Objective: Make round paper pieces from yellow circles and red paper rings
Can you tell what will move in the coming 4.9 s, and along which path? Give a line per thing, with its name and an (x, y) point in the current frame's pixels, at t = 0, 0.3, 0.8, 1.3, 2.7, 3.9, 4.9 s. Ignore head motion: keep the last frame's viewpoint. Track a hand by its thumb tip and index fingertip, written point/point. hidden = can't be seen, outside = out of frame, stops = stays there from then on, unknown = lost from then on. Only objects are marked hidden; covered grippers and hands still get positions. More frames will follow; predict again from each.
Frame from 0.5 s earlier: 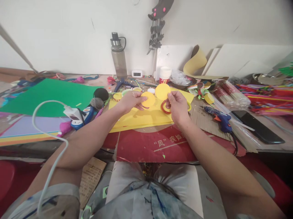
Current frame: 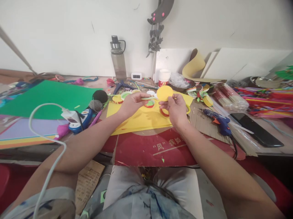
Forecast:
large yellow paper circle: (165, 94) (167, 94) (166, 94) (164, 95) (164, 95) (151, 99) (145, 95)
two-sided yellow and pale green paper circle: (149, 99) (150, 99) (150, 99) (147, 97) (153, 107) (153, 115) (153, 115)
left hand: (149, 103)/(149, 98) (146, 101)/(147, 100) (142, 102)/(149, 100) (150, 96)/(144, 100) (151, 108)/(143, 109) (153, 103)/(149, 105) (144, 99)/(142, 98)
right hand: (167, 96)/(171, 96) (165, 98)/(170, 96) (163, 96)/(168, 97) (163, 97)/(167, 98) (165, 94)/(168, 99) (152, 102)/(158, 108) (163, 96)/(160, 104)

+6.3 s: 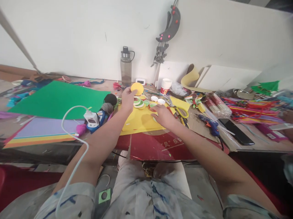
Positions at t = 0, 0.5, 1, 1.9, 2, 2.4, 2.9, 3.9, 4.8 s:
large yellow paper circle: (137, 89) (135, 89) (139, 91) (143, 92) (143, 92) (141, 91) (146, 94) (154, 103) (139, 91)
small yellow paper circle: (143, 97) (142, 96) (155, 98) (176, 93) (172, 96) (164, 105) stops
left hand: (137, 90)/(135, 89) (137, 88)/(133, 89) (141, 91)/(137, 91) (146, 95)/(141, 94) (146, 95)/(140, 93) (143, 91)/(138, 92) (148, 92)/(142, 96) (157, 101)/(152, 100) (144, 90)/(140, 90)
right hand: (152, 114)/(149, 110) (146, 106)/(144, 107) (157, 101)/(160, 99) (179, 95)/(176, 88) (175, 97)/(171, 91) (164, 105)/(161, 103) (165, 98)/(162, 100) (150, 109)/(149, 98) (167, 90)/(164, 98)

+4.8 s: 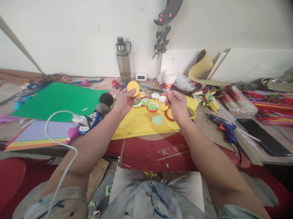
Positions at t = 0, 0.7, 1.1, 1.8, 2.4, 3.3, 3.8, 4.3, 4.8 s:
large yellow paper circle: (133, 89) (141, 95) (141, 96) (140, 96) (145, 99) (144, 98) (143, 99) (148, 105) (147, 105)
two-sided yellow and pale green paper circle: (157, 120) (157, 120) (157, 120) (157, 120) (157, 120) (157, 119) (162, 97) (155, 100) (162, 95)
left hand: (138, 89)/(134, 88) (145, 95)/(138, 94) (143, 95)/(139, 93) (143, 95)/(139, 94) (149, 97)/(148, 95) (147, 96)/(141, 95) (147, 97)/(144, 96) (151, 103)/(151, 103) (150, 104)/(151, 101)
right hand: (166, 87)/(163, 96) (161, 96)/(159, 97) (158, 94)/(156, 102) (144, 107)/(152, 114) (145, 107)/(143, 100) (161, 123)/(157, 115) (159, 96)/(159, 97) (155, 100)/(156, 100) (161, 95)/(161, 95)

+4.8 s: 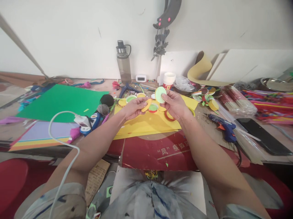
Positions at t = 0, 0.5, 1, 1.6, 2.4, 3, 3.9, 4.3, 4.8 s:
large yellow paper circle: (146, 105) (143, 101) (135, 93) (131, 94) (131, 100) (142, 100) (146, 100) (148, 101) (152, 104)
two-sided yellow and pale green paper circle: (161, 95) (160, 96) (155, 106) (150, 116) (151, 121) stops
white paper ring: (131, 99) (131, 99) (131, 99) (131, 99) (131, 99) (146, 107) (147, 103) (148, 103) (153, 105)
white paper ring: (131, 98) (131, 98) (131, 98) (131, 98) (131, 98) (144, 105) hidden hidden (153, 102)
left hand: (150, 104)/(151, 101) (148, 102)/(143, 97) (137, 88)/(135, 90) (130, 93)/(129, 89) (133, 99)/(130, 96) (141, 107)/(144, 92) (146, 108)/(148, 93) (149, 108)/(150, 94) (153, 112)/(154, 97)

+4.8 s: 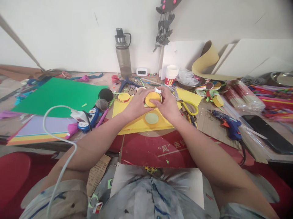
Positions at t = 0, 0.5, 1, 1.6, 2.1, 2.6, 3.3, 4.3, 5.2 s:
large yellow paper circle: (153, 99) (137, 107) (138, 119) (138, 119) (138, 119) (138, 119) (138, 119) (138, 119) hidden
two-sided yellow and pale green paper circle: (152, 118) (151, 117) (156, 117) (153, 96) (154, 92) (149, 97) (152, 99) (151, 100) (140, 91)
white paper ring: (153, 100) (137, 108) (138, 119) (138, 119) (138, 119) (138, 119) (138, 119) (138, 119) (146, 113)
white paper ring: (153, 97) (146, 100) (145, 101) (142, 97) (148, 100) (149, 98) (152, 98) (151, 102) (140, 91)
left hand: (153, 107)/(155, 92) (134, 115)/(141, 103) (142, 98)/(142, 95) (137, 96)/(138, 97) (144, 96)/(143, 95) (148, 92)/(148, 92) (153, 104)/(153, 98) (154, 103)/(153, 100) (144, 93)/(140, 91)
right hand: (151, 99)/(156, 89) (152, 123)/(147, 114) (153, 114)/(156, 115) (153, 98)/(159, 102) (159, 95)/(159, 99) (159, 97)/(154, 101) (152, 104)/(155, 96) (154, 99)/(156, 103) (142, 119)/(143, 104)

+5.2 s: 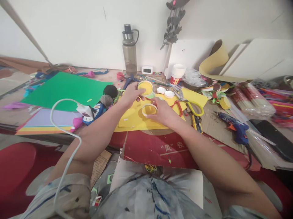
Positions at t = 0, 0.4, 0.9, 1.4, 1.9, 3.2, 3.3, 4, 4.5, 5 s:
two-sided yellow and pale green paper circle: (145, 88) (147, 106) hidden hidden hidden hidden hidden hidden hidden hidden
white paper ring: (149, 111) (147, 110) (142, 110) (129, 110) stops
white paper ring: (145, 88) (147, 106) (142, 107) (129, 108) stops
red paper ring with yellow center: (127, 94) (127, 94) (127, 94) (131, 93) (129, 95) (123, 74) (126, 75) (135, 90) (136, 96) (136, 97)
left hand: (148, 91)/(145, 89) (150, 108)/(151, 106) (143, 109)/(144, 104) (136, 99)/(134, 95) (131, 88)/(129, 86) (117, 62)/(127, 68) (120, 62)/(132, 71) (136, 80)/(136, 86) (136, 92)/(137, 92) (137, 89)/(137, 88)
right hand: (146, 117)/(147, 102) (154, 115)/(150, 107) (147, 115)/(144, 103) (140, 119)/(136, 107) (146, 114)/(147, 122) (149, 116)/(142, 118) (146, 116)/(144, 120) (132, 131)/(147, 134) (132, 134)/(138, 136) (129, 134)/(141, 136)

